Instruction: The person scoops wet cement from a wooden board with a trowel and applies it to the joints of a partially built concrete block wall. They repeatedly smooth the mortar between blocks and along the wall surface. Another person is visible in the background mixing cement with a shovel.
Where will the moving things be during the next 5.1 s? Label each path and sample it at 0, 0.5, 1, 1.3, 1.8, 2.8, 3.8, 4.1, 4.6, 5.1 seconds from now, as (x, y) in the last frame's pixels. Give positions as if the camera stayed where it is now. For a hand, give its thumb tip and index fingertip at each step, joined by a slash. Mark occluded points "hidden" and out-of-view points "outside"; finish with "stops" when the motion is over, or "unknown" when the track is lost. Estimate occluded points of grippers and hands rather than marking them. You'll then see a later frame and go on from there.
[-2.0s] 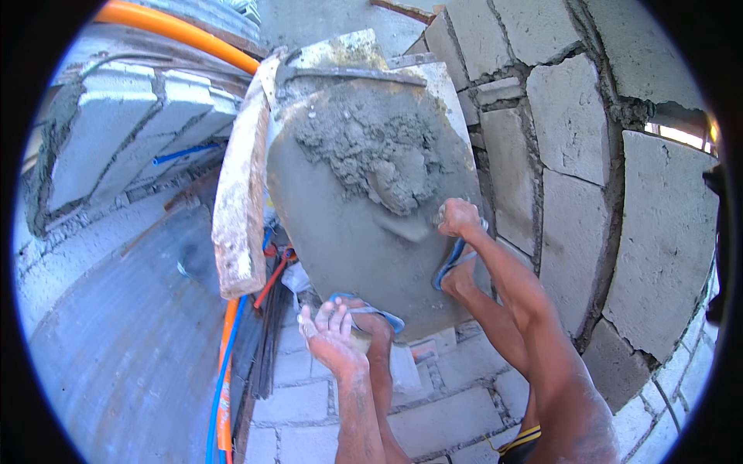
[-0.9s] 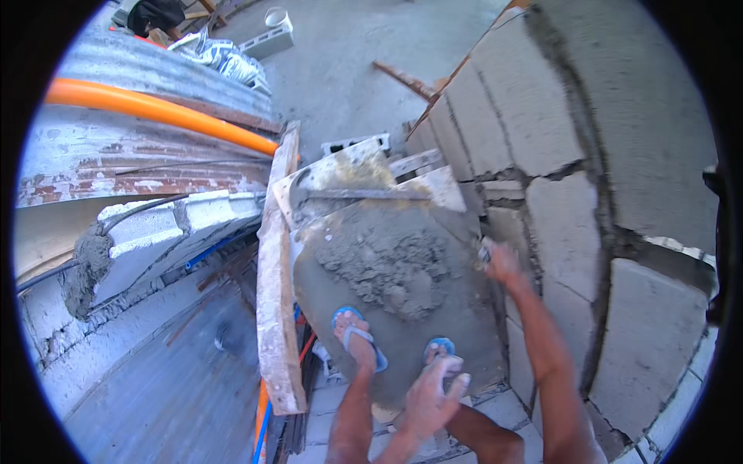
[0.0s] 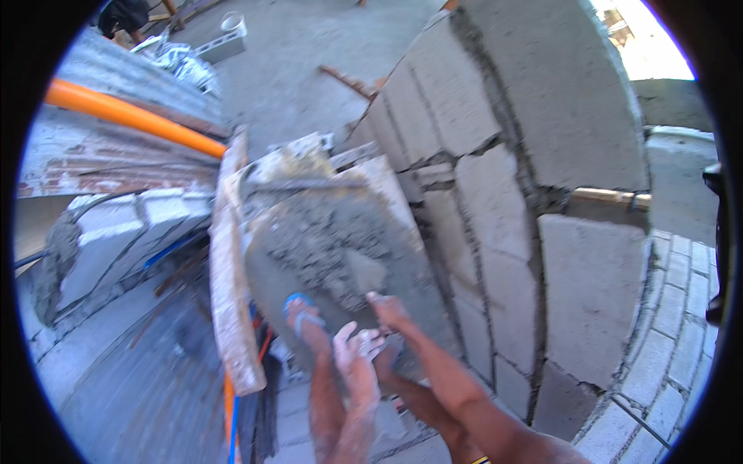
metal masonry trowel: (369, 284) (392, 285) (369, 296) (376, 276) (421, 329) (625, 396) (682, 270) (687, 256) (699, 293) (682, 277)
left hand: (361, 341)/(354, 328) (362, 342)/(360, 331) (366, 343)/(355, 330) (367, 337)/(355, 324) (346, 338)/(334, 330) (607, 381)/(603, 356) (625, 263)/(603, 220) (624, 255)/(601, 217) (619, 262)/(609, 218) (633, 268)/(621, 225)
right hand: (366, 296)/(373, 314) (398, 313)/(399, 300) (365, 315)/(374, 305) (365, 300)/(379, 290) (408, 349)/(410, 354) (611, 441)/(605, 437) (688, 327)/(687, 300) (697, 312)/(696, 296) (685, 361)/(694, 330) (682, 328)/(686, 299)

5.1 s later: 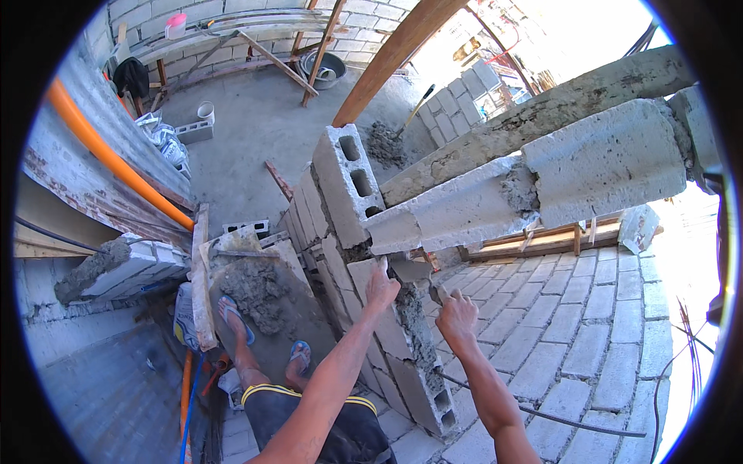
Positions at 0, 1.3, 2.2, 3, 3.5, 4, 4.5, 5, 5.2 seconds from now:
metal masonry trowel: (425, 276) (439, 282) (431, 283) (425, 261) (426, 269) (452, 310) (440, 290) (430, 272) (435, 271)
left hand: (391, 279)/(383, 260) (383, 279)/(376, 257) (393, 280)/(379, 265) (379, 275)/(374, 258) (368, 276)/(361, 257) (373, 297)/(364, 281) (395, 286)/(385, 271) (380, 263)/(374, 259) (376, 272)/(369, 261)
right hand: (444, 307)/(440, 289) (461, 318)/(458, 300) (453, 311)/(448, 297) (449, 290)/(446, 276) (444, 309)/(446, 292) (475, 335)/(469, 319) (465, 319)/(464, 306) (452, 310)/(455, 295) (448, 303)/(448, 286)

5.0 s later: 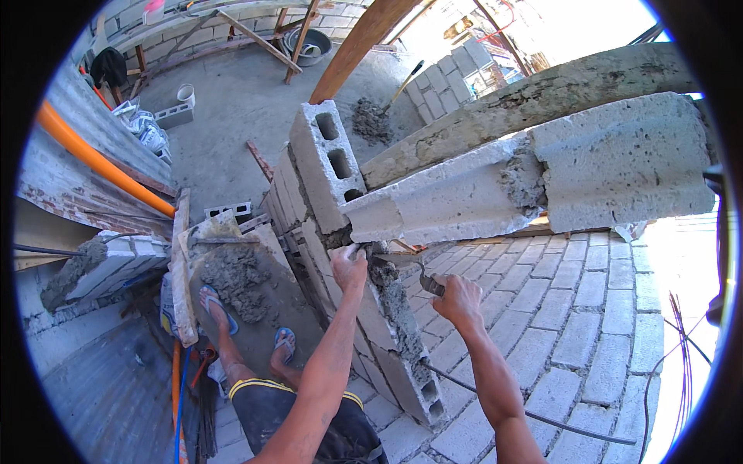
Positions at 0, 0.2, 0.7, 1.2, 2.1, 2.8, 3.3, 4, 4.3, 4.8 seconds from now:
metal masonry trowel: (414, 261) (420, 260) (405, 252) (425, 274) (369, 331) (316, 242) (331, 261) (373, 299) (371, 290) (373, 289)
left hand: (361, 250)/(354, 246) (357, 260)/(349, 248) (357, 255)/(348, 243) (360, 264)/(349, 254) (126, 306)/(127, 304) (100, 370)/(96, 358) (119, 408)/(118, 399) (158, 414)/(155, 403) (170, 429)/(166, 417) (155, 405)/(154, 394)
right hand: (439, 302)/(442, 286) (434, 295)/(434, 277) (425, 276)/(423, 267) (437, 306)/(437, 286) (370, 352)/(358, 346) (317, 263)/(304, 258) (333, 284)/(319, 275) (383, 319)/(368, 307) (385, 301)/(371, 305) (388, 304)/(370, 303)

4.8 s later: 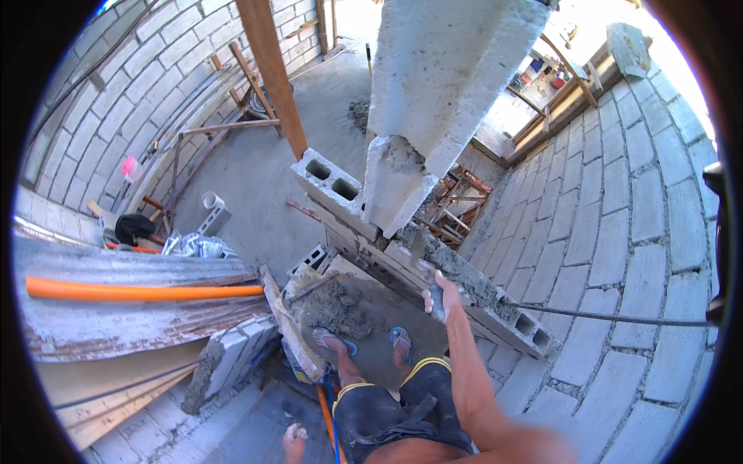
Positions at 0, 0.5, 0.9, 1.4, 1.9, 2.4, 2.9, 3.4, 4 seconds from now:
metal masonry trowel: (420, 266) (407, 264) (397, 260) (421, 260) (427, 263) (386, 273) (380, 280) (383, 280) (383, 268)
left hand: (303, 433)/(300, 426) (299, 434)/(297, 428) (305, 433)/(301, 427) (321, 441)/(317, 435) (333, 423)/(331, 417) (390, 356)/(387, 349) (376, 342)/(374, 337) (371, 340)/(368, 335) (368, 339)/(368, 335)
right hand: (437, 270)/(424, 277) (419, 274)/(406, 275) (416, 272)/(402, 276) (441, 273)/(425, 276) (445, 272)/(434, 277) (402, 281)/(394, 285) (394, 283)/(389, 289) (400, 285)/(387, 292) (401, 277)/(386, 283)

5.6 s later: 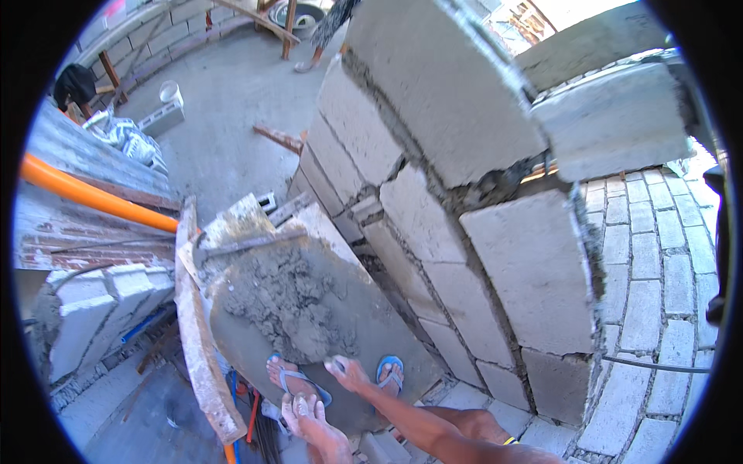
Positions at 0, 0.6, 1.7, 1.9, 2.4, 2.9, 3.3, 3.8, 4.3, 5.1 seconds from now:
metal masonry trowel: (319, 349) (540, 95) (525, 62) (535, 24) (555, 56) (592, 47) (585, 54) (558, 68) (566, 53) (529, 32)
left hand: (298, 404)/(285, 396) (242, 438)/(234, 426) outside outside outside outside unknown
right hand: (325, 365)/(332, 362) (559, 169)/(533, 194) (548, 114)/(537, 141) (573, 84)/(564, 84) (580, 91)/(575, 88) (618, 88)/(619, 73) (610, 100)/(607, 78) (574, 105)/(569, 86) (587, 97)/(583, 72) (552, 65)/(534, 57)

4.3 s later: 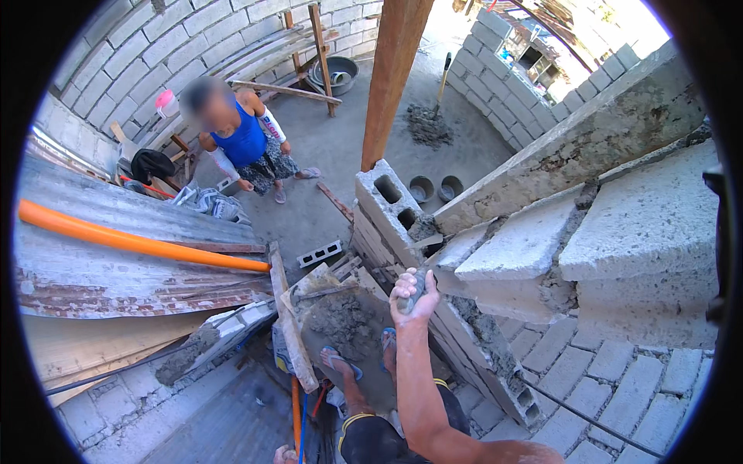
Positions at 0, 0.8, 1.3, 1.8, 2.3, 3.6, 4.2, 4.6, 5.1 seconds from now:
metal masonry trowel: (420, 252) (409, 238) (411, 259) (416, 280) (371, 335) (367, 347) (374, 348) (359, 344) (366, 343)
left hand: (293, 449)/(290, 443) (292, 450)/(288, 444) (296, 452)/(292, 446) (309, 461)/(304, 455) (350, 410)/(344, 403) (364, 372)/(359, 369) (353, 375)/(350, 373) (345, 378)/(340, 374) (348, 374)/(343, 371)
right hand: (431, 269)/(416, 270) (418, 255)/(403, 260) (424, 276)/(410, 282) (430, 287)/(411, 289) (391, 346)/(382, 352) (378, 350)/(377, 359) (375, 369)/(380, 357) (351, 360)/(357, 354) (362, 342)/(360, 348)

